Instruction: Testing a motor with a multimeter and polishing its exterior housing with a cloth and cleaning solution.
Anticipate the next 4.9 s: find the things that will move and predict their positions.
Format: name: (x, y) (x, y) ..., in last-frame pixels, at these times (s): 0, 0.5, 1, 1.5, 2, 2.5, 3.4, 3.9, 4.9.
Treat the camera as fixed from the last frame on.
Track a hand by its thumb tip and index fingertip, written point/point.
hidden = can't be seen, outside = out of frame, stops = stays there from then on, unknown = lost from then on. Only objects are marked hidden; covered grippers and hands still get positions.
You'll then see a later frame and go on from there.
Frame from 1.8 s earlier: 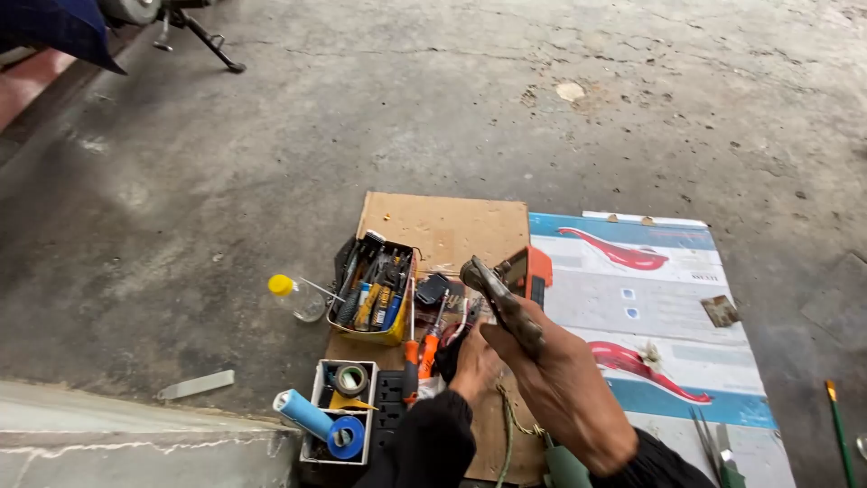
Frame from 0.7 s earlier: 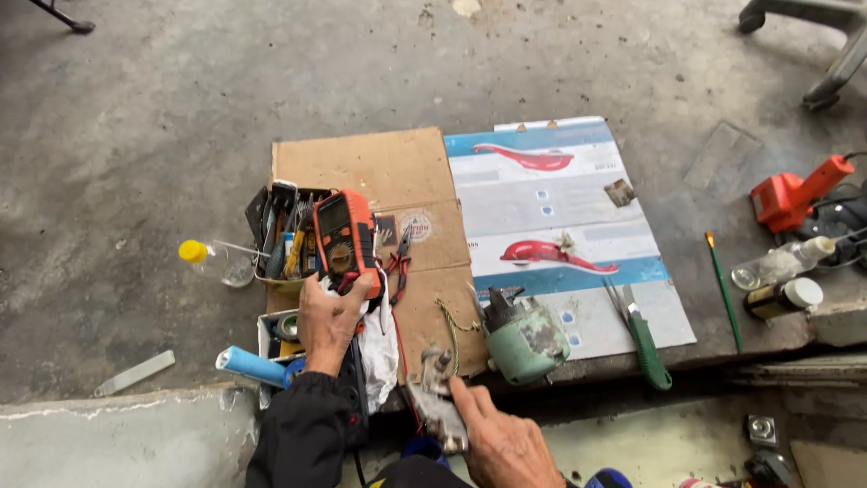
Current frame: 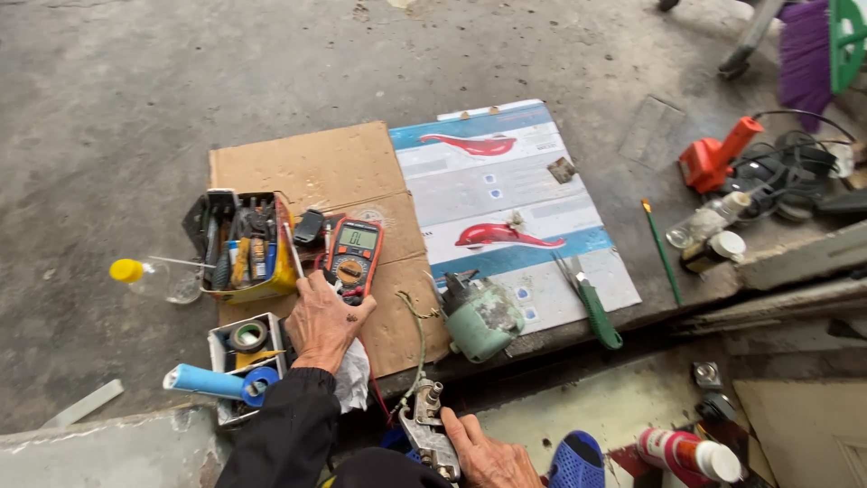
metal air spray gun: (428, 430) (524, 420) (542, 419) (515, 379) (558, 370) (523, 290) (697, 327) (618, 335) (658, 331)
black cloth: hidden (347, 297) (342, 314) (340, 312) (337, 297) (300, 283) (480, 272) (512, 306) (528, 334)
green utility knife: (595, 308) (595, 308) (595, 308) (595, 308) (595, 308) (595, 308) (595, 308) (586, 328) (581, 284)
left hand: (367, 294)/(323, 281) (369, 298)/(334, 290) (362, 317)/(339, 306) (361, 320)/(338, 305) (340, 306)/(326, 300) (299, 282)/(292, 286) (563, 291)/(537, 291) (576, 277)/(560, 276) (600, 306)/(573, 282)
right hand: (469, 457)/(449, 410) (547, 457)/(541, 407) (555, 439)/(559, 407) (528, 402)/(530, 362) (552, 388)/(566, 361) (521, 307)/(530, 282) (680, 346)/(682, 332) (608, 355)/(619, 335) (647, 350)/(657, 331)

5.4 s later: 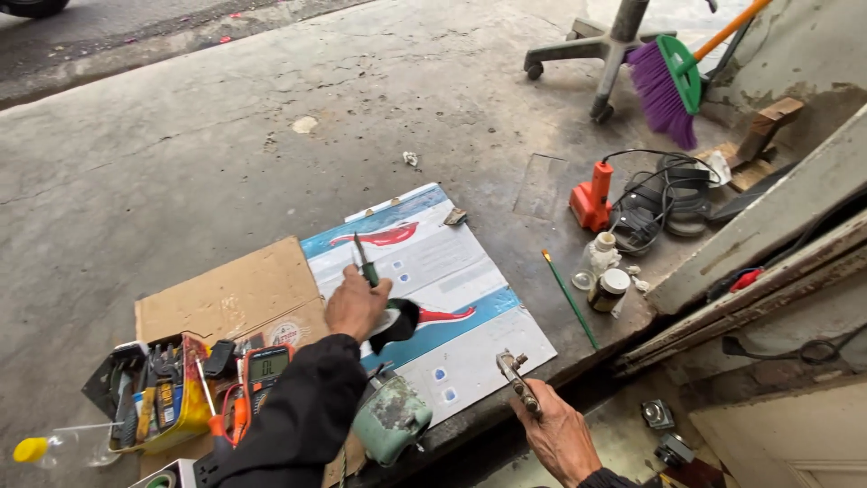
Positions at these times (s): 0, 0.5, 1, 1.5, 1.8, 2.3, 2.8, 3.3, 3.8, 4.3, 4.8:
black cloth: (398, 323) (335, 300) stops
stained white tissue: (385, 321) (361, 314) (340, 308) stops
green utility knife: (366, 263) (358, 271) (351, 278) stops
metal tweezers: (428, 322) (370, 305) (314, 288) stops
small crumpled paper wad: (410, 159) (410, 159) (410, 159) (382, 181) (440, 207) (515, 211) (620, 218) hidden hidden hidden hidden
gray sandpaper scrap: (455, 217) (455, 217) (455, 217) (455, 217) (455, 217) (438, 211) (624, 196) (594, 250) (607, 270) hidden hidden
clear bottle with cream cap: (596, 260) (596, 260) (596, 260) (596, 260) (596, 260) (596, 260) (596, 260) (596, 260) (596, 260) (596, 260) (593, 282)
left hand: (383, 282)/(358, 283) (362, 290)/(335, 253) (403, 332)/(381, 273) (413, 355)/(382, 262) (427, 368)/(384, 258) (427, 356)/(407, 283) stops
right hand: (514, 405)/(519, 389) (489, 318)/(501, 303) (399, 213)/(398, 206) (390, 185)/(388, 187) (445, 207)/(440, 199) (448, 224)/(438, 218) (630, 212)/(629, 201) (607, 255)/(602, 251) (623, 280)/(618, 277) (635, 286)/(616, 274) (632, 283)/(627, 278)

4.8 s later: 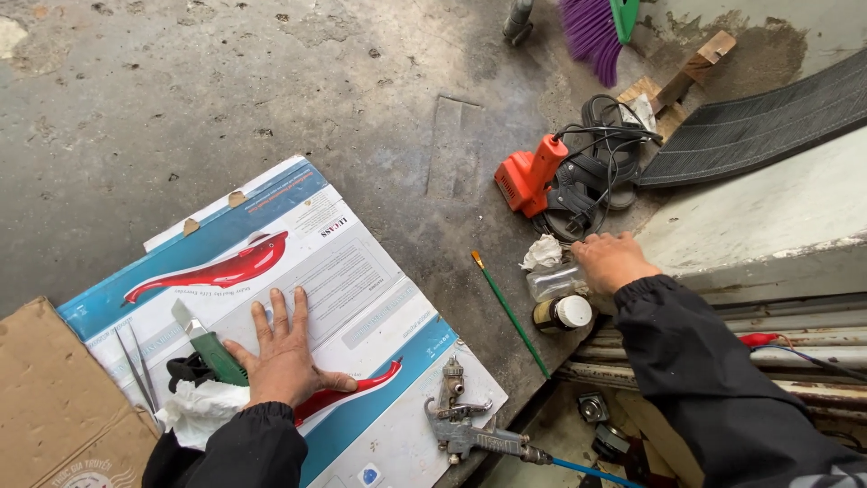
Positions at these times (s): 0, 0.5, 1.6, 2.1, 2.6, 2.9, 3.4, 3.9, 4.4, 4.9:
metal air spray gun: (462, 426) (462, 426) (462, 426) (482, 419) (570, 331) (580, 331) (500, 388) (533, 446) outside outside
clear bottle with cream cap: (557, 282) (521, 240) (584, 243) stops
left hand: (359, 389)/(301, 292) (356, 381)/(303, 287) (332, 349)/(317, 336) outside outside outside outside outside outside outside
right hand: (592, 272)/(584, 260) (539, 218)/(536, 215) (524, 429)/(522, 397) (515, 465)/(500, 406) (551, 346)/(542, 359) (558, 347)/(547, 354) (488, 413)/(485, 399) (512, 478)/(508, 464) outside outside

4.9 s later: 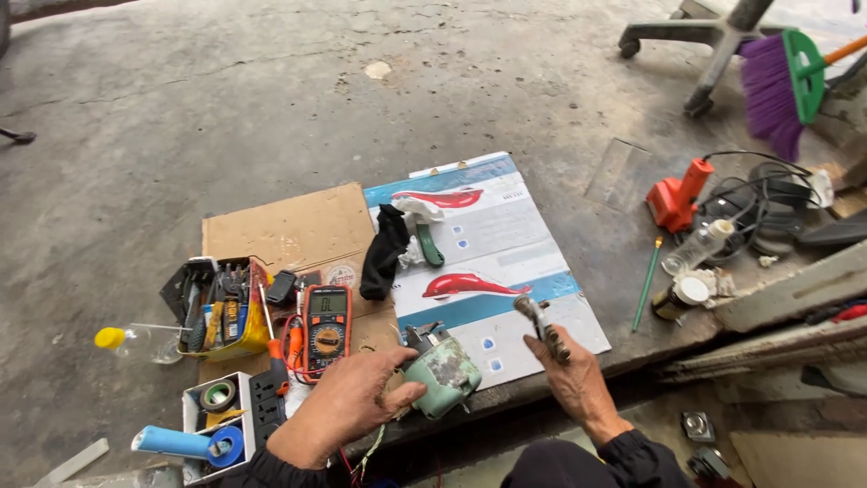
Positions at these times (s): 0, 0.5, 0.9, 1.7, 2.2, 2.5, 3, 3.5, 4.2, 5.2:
metal air spray gun: (543, 329) (540, 280) (542, 293) (561, 261) (566, 283) stops
stained white tissue: (417, 211) (417, 211) (422, 220) (412, 214) (557, 300) (556, 297) (559, 334) (548, 315) (523, 291) (570, 261)
white tissue piece: hidden hidden hidden hidden hidden (639, 332) (570, 376) (609, 317) (620, 281) (590, 234)
left hand: (417, 391)/(410, 359) (406, 271)/(413, 253) (409, 212)/(410, 210) (425, 226)/(424, 231) (574, 286)/(563, 306) (584, 311)/(596, 309) (612, 347)/(628, 293) (575, 330)/(579, 301) (538, 287)/(535, 287) (424, 391)/(379, 383)
right hand: (528, 344)/(535, 350) (527, 295)/(533, 314) (531, 305)/(533, 304) (561, 286)/(580, 261) (602, 297)/(592, 267) (693, 326)/(690, 298) (617, 327)/(585, 322) (648, 321)/(619, 319) (643, 299)/(659, 278) (567, 383)/(585, 341)

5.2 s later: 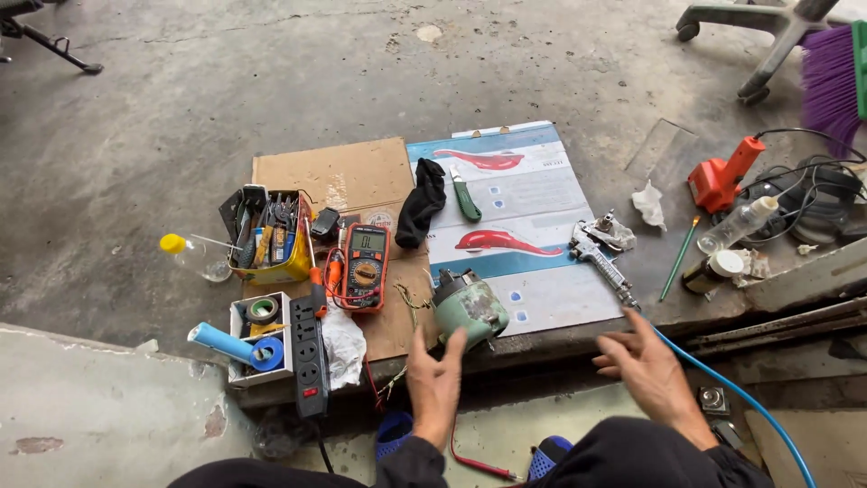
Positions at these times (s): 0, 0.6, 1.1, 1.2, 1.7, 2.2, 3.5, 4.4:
green utility knife: (463, 195) (463, 195) (521, 248) (543, 288) (534, 325) (520, 337) (520, 332) (516, 322)
pale green motor: (469, 309) (478, 312) (465, 330) (470, 318) (487, 303) stops
left hand: (465, 335)/(419, 328) (496, 343)/(438, 301) (478, 351)/(435, 308) (479, 340)/(440, 302) (493, 320)/(453, 282) (491, 318)/(460, 278) (499, 320)/(471, 273) (501, 315)/(467, 268)
right hand: (606, 343)/(627, 307) (471, 194)/(483, 180) (532, 259)/(517, 247) (551, 297)/(530, 281) (544, 346)/(540, 332) (518, 342)/(521, 329) (517, 338)/(520, 322) (511, 322)/(516, 315)

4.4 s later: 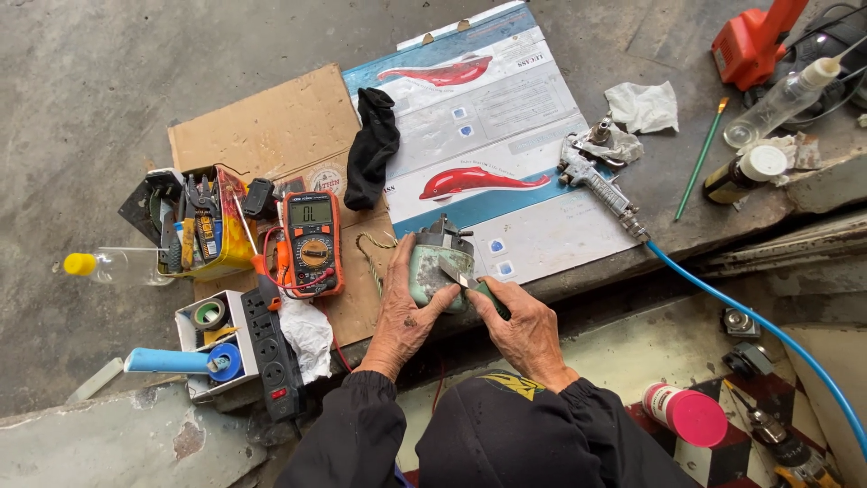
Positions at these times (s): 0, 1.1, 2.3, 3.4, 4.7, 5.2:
green utility knife: (480, 289) (480, 291) (483, 292) (473, 279) (467, 282) (462, 279)
left hand: (458, 286)/(414, 233) (453, 288)/(411, 232) (455, 288)/(408, 235) (450, 280)/(402, 233) (423, 267)/(401, 239) (424, 263)/(402, 237)
right hand: (469, 294)/(478, 280) (469, 297)/(481, 285) (469, 300)/(484, 284) (461, 289)/(487, 272) (457, 287)/(476, 269) (449, 282)/(474, 265)

